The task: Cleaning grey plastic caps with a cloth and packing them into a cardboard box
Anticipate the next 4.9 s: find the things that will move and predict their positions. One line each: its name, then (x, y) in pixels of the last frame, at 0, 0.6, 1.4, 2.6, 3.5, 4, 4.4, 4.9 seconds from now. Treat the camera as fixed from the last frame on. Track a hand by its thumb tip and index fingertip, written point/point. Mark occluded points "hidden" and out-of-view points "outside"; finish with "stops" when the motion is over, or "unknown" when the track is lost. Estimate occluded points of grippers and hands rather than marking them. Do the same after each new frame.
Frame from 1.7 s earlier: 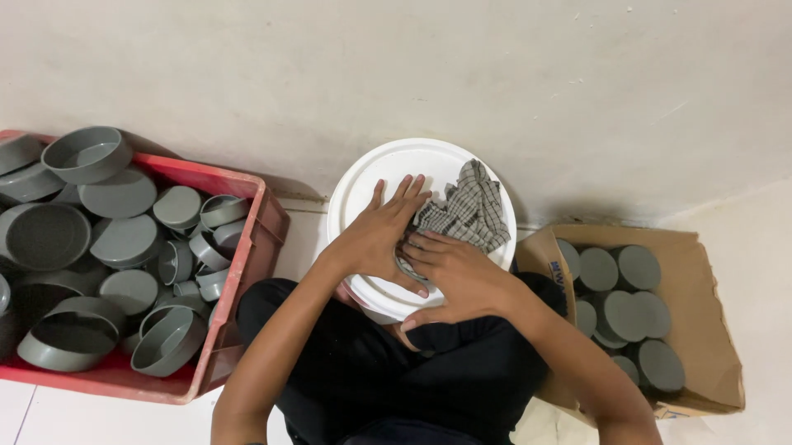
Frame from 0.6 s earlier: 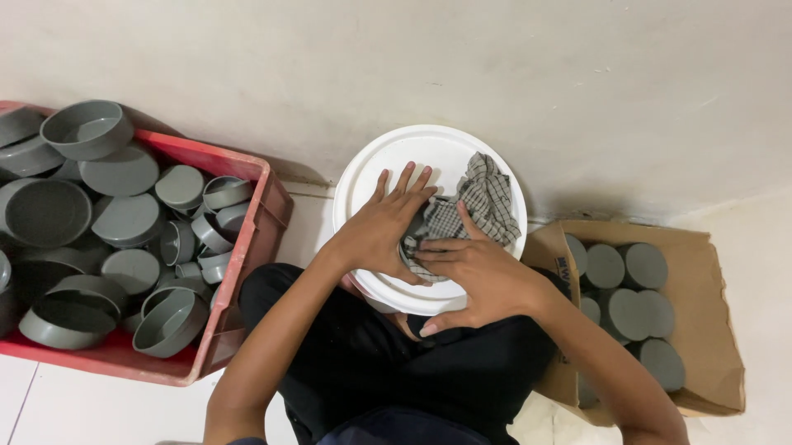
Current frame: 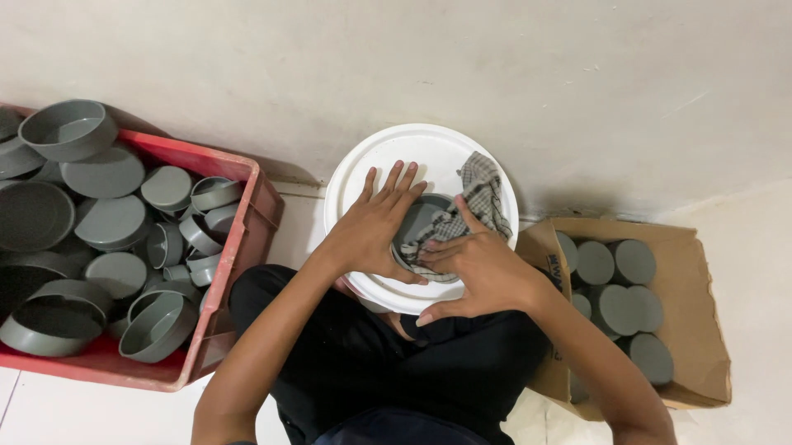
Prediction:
left hand: (424, 289)/(427, 185) (424, 284)/(424, 178) (426, 282)/(428, 178) (419, 278)/(422, 178) (417, 272)/(422, 177) (419, 279)/(425, 176) (426, 278)/(424, 177) (420, 277)/(424, 176)
right hand: (419, 326)/(425, 273) (414, 320)/(431, 267) (403, 304)/(413, 240) (407, 305)/(423, 261) (394, 264)/(411, 225) (405, 296)/(420, 259) (413, 265)/(430, 220) (393, 270)/(409, 227)

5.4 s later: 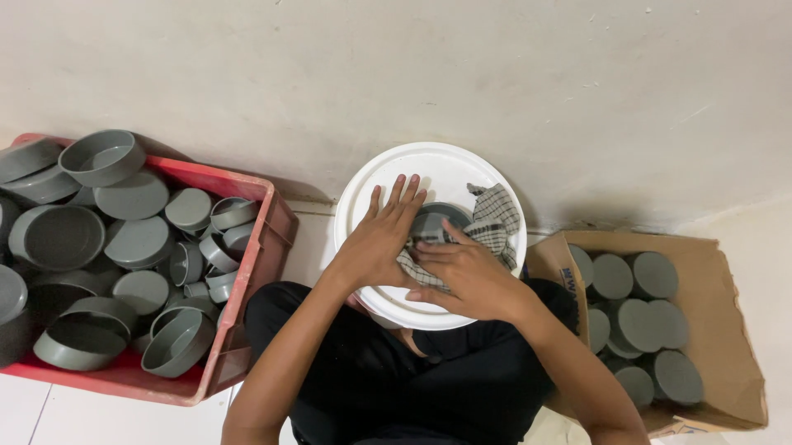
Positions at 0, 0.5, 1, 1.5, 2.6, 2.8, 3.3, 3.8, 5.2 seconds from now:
grey plastic cap: (437, 237) (438, 239) (433, 242) (432, 243) (431, 220) (430, 226) (423, 240) (419, 242) (430, 238)
checkered grey cloth: (489, 226) (489, 232) (471, 222) (484, 228) (500, 216) (500, 216) (500, 216) (500, 216) (478, 222)
left hand: (422, 293)/(425, 194) (429, 292)/(426, 195) (436, 295)/(422, 193) (429, 296)/(414, 194) (406, 265)/(415, 180) (396, 289)/(415, 199) (412, 224)/(408, 214) (408, 267)/(389, 214) (430, 294)/(420, 196)
right hand: (403, 296)/(416, 269) (434, 299)/(443, 277) (455, 238)/(448, 211) (473, 242)/(482, 198) (448, 258)/(453, 181) (448, 247)/(451, 197) (445, 246)/(452, 206) (442, 269)/(455, 224) (415, 295)/(412, 234)

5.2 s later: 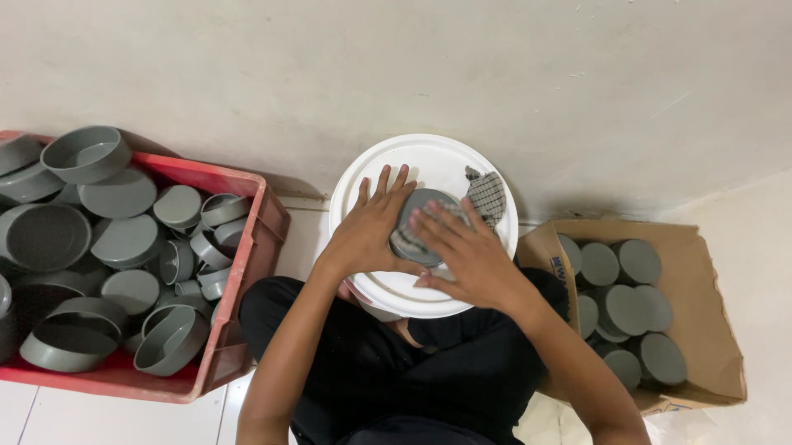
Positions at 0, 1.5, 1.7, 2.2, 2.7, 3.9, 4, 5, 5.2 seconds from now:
checkered grey cloth: (474, 208) (465, 231) (467, 220) (473, 216) (469, 233) (478, 239) (478, 228) (478, 240) (477, 235)
right hand: (412, 282)/(408, 223) (411, 303)/(397, 248) (430, 282)/(418, 230) (420, 278)/(407, 224) (422, 302)/(407, 246) (424, 306)/(408, 255) (429, 287)/(424, 230) (418, 315)/(408, 251) (423, 296)/(417, 239)

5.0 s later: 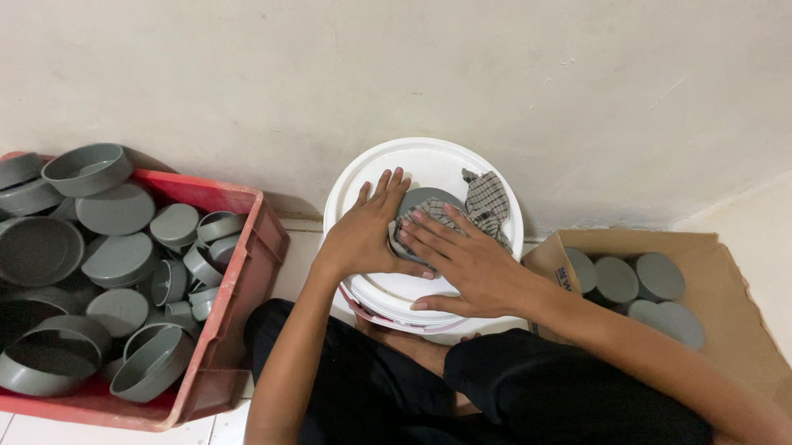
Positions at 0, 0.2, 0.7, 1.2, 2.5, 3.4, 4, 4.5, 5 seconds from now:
right hand: (414, 308)/(402, 238) (419, 287)/(410, 225) (411, 311)/(398, 241) (422, 279)/(421, 211) (430, 270)/(427, 210) (416, 299)/(396, 243) (413, 301)/(396, 243) (414, 298)/(403, 233) (425, 275)/(425, 211)

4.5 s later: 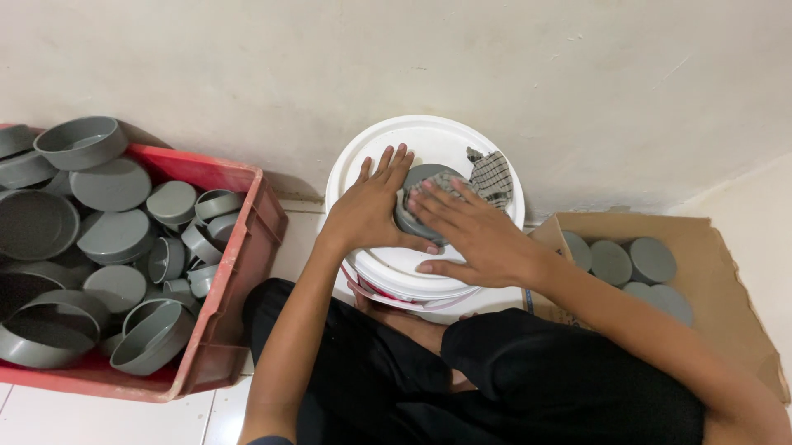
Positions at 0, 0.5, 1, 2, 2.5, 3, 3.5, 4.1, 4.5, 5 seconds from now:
right hand: (419, 272)/(408, 208) (430, 250)/(430, 186) (429, 246)/(431, 189) (439, 229)/(430, 191) (425, 248)/(417, 198) (418, 265)/(407, 210) (412, 274)/(399, 216) (412, 279)/(401, 214) (426, 238)/(432, 177) (424, 243)/(425, 183)

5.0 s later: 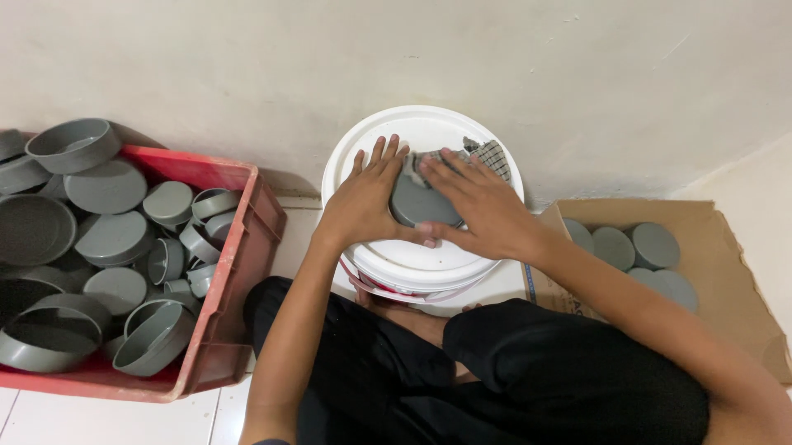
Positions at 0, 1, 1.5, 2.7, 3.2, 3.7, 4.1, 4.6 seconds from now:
grey plastic cap: (428, 193) (432, 192) (428, 194) (429, 192) (425, 191) (631, 183) (791, 228) (737, 266)
checkered grey cloth: (474, 161) (476, 174) (474, 163) (490, 164) (489, 177) stops
left hand: (437, 249)/(410, 151) (428, 244)/(408, 149) (432, 248)/(407, 148) (437, 246)/(397, 148) (422, 245)/(393, 151) (582, 254)/(589, 102) (726, 276)/(761, 156) (692, 293)/(723, 220)
right hand: (421, 233)/(421, 172) (411, 254)/(395, 205) (415, 242)/(419, 176) (448, 230)/(460, 157) (439, 238)/(450, 157) (641, 268)/(719, 127) (775, 296)/outside (725, 309)/outside

